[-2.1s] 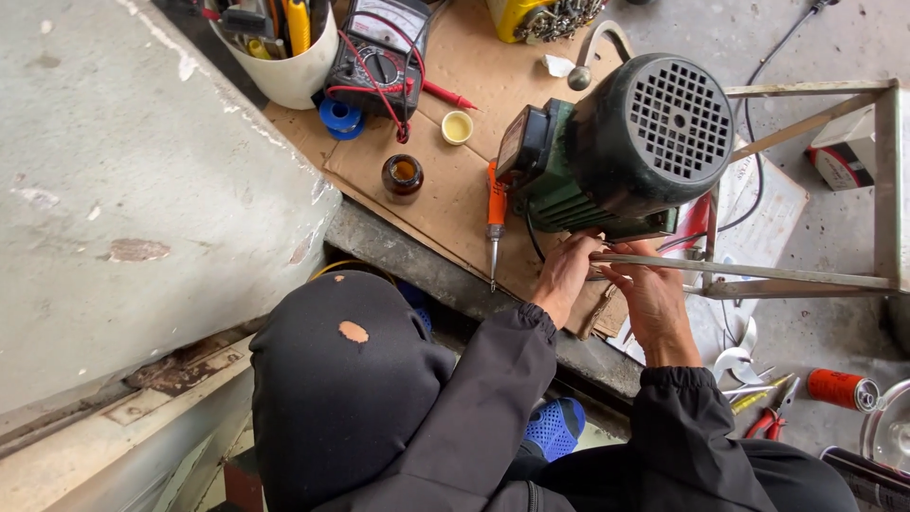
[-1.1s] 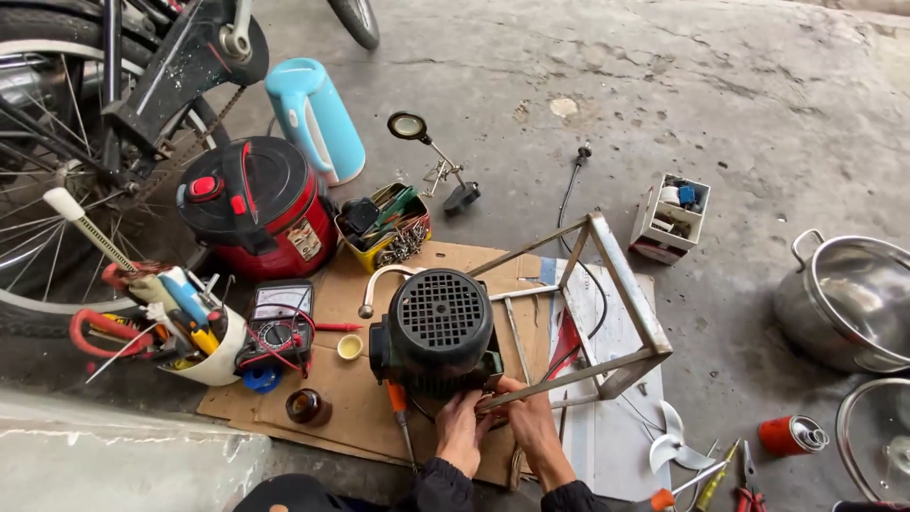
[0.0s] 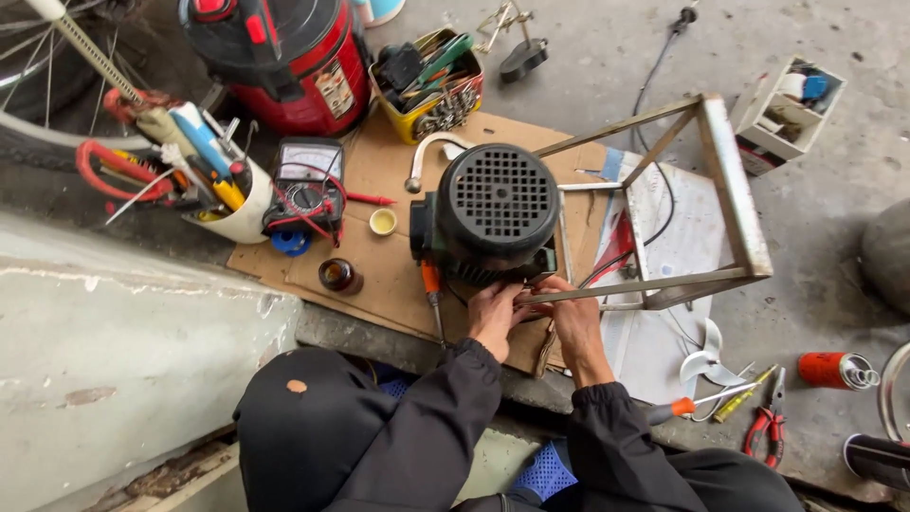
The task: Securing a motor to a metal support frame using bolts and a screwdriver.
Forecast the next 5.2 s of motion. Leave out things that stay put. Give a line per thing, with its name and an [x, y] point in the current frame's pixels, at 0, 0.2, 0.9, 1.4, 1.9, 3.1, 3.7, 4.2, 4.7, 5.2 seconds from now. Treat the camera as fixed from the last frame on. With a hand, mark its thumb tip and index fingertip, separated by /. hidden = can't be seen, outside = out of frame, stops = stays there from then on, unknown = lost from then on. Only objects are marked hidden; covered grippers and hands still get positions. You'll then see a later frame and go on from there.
left hand: [523, 282]/[520, 278] [520, 278]/[520, 276] [525, 280]/[523, 281] [520, 280]/[517, 279] [521, 283]/[515, 281] [518, 284]/[513, 287] [515, 286]/[509, 285] [503, 281]/[511, 282] [500, 284]/[509, 278] [515, 283]/[512, 281]
right hand: [537, 291]/[527, 278] [538, 291]/[529, 279] [540, 290]/[534, 277] [537, 294]/[533, 280] [533, 294]/[532, 279] [535, 279]/[535, 280] [531, 276]/[534, 277] stops

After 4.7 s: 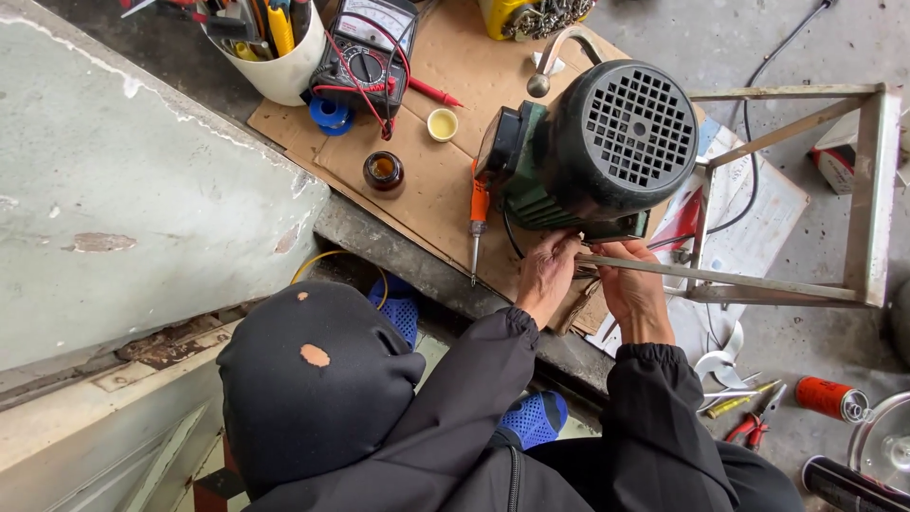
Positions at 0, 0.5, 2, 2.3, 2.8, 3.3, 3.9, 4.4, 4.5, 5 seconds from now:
small metal hex nut: hidden hidden hidden [600, 269] [610, 284] [607, 284] [591, 280] stops
left hand: [578, 238]/[582, 234] [587, 241]/[577, 238] [569, 236]/[555, 235] [593, 273]/[595, 262] [595, 296]/[603, 264] [586, 286]/[600, 282] [574, 279]/[589, 279] [572, 274]/[587, 265] [570, 275]/[586, 266] [569, 275]/[591, 272]
right hand: [598, 238]/[608, 233] [601, 238]/[612, 238] [600, 250]/[598, 235] [609, 252]/[605, 231] [622, 245]/[616, 245] stops

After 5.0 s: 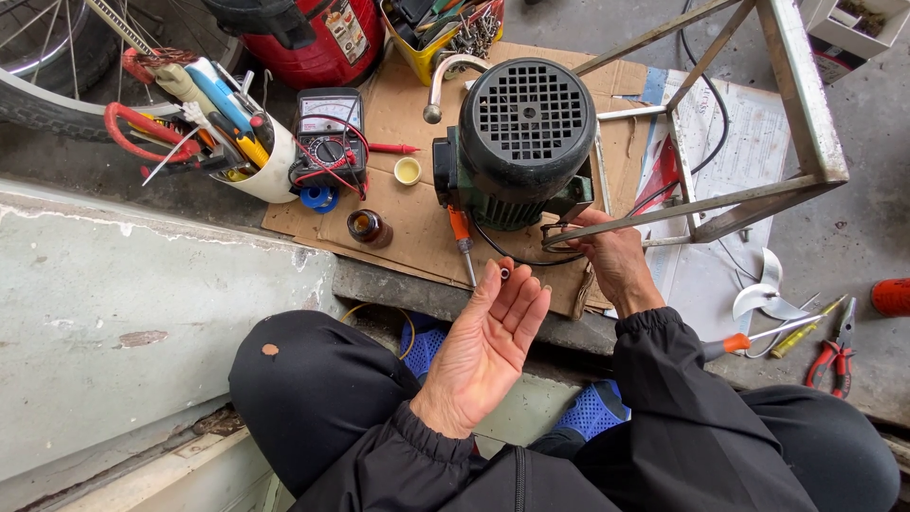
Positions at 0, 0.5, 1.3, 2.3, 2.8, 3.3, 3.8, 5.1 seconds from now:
left hand: [483, 275]/[508, 264] [487, 273]/[505, 267] [495, 278]/[511, 266] [506, 279]/[515, 273] [503, 273]/[509, 269] [496, 262]/[498, 249] [508, 253]/[507, 255] [544, 229]/[541, 232]
right hand: [573, 222]/[567, 220] [570, 223]/[565, 219] [571, 224]/[565, 212] [571, 222]/[555, 209] [571, 227]/[555, 206] [570, 223]/[554, 210] [557, 241]/[557, 218] [572, 242]/[562, 222]

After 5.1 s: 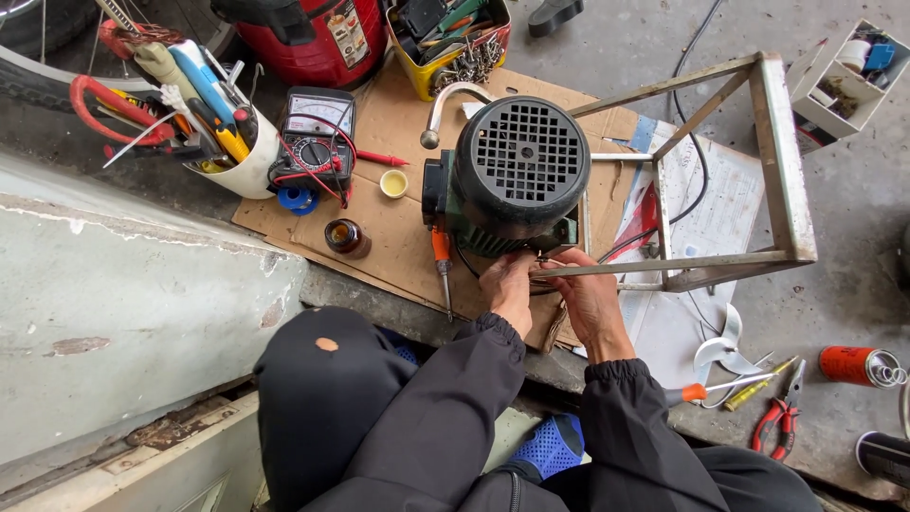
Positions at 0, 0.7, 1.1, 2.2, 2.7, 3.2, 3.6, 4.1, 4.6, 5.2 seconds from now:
right hand: [558, 270]/[551, 249] [561, 266]/[554, 252] [561, 261]/[555, 253] [559, 250]/[565, 251] stops

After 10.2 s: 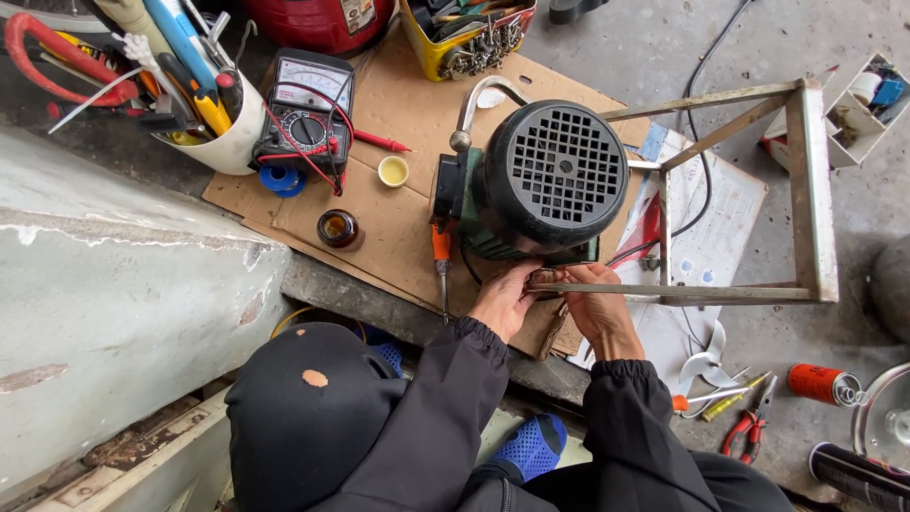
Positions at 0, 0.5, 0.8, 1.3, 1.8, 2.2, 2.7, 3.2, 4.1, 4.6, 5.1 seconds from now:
left hand: [543, 260]/[533, 262] [541, 262]/[527, 266] [534, 261]/[522, 264] [534, 256]/[527, 256] [538, 258]/[532, 258] [536, 260]/[529, 261] [527, 266]/[519, 265] [525, 268]/[517, 265] [523, 265]/[514, 263] [536, 266]/[523, 261] [532, 263]/[519, 263]
right hand: [564, 259]/[564, 256] [565, 264]/[564, 259] [567, 258]/[566, 256] [576, 250]/[566, 250] [577, 250]/[566, 252] [583, 253]/[576, 250] [575, 256]/[568, 256] [575, 256]/[571, 251] [582, 257]/[579, 249] [575, 252]/[570, 249] [574, 254]/[572, 249]

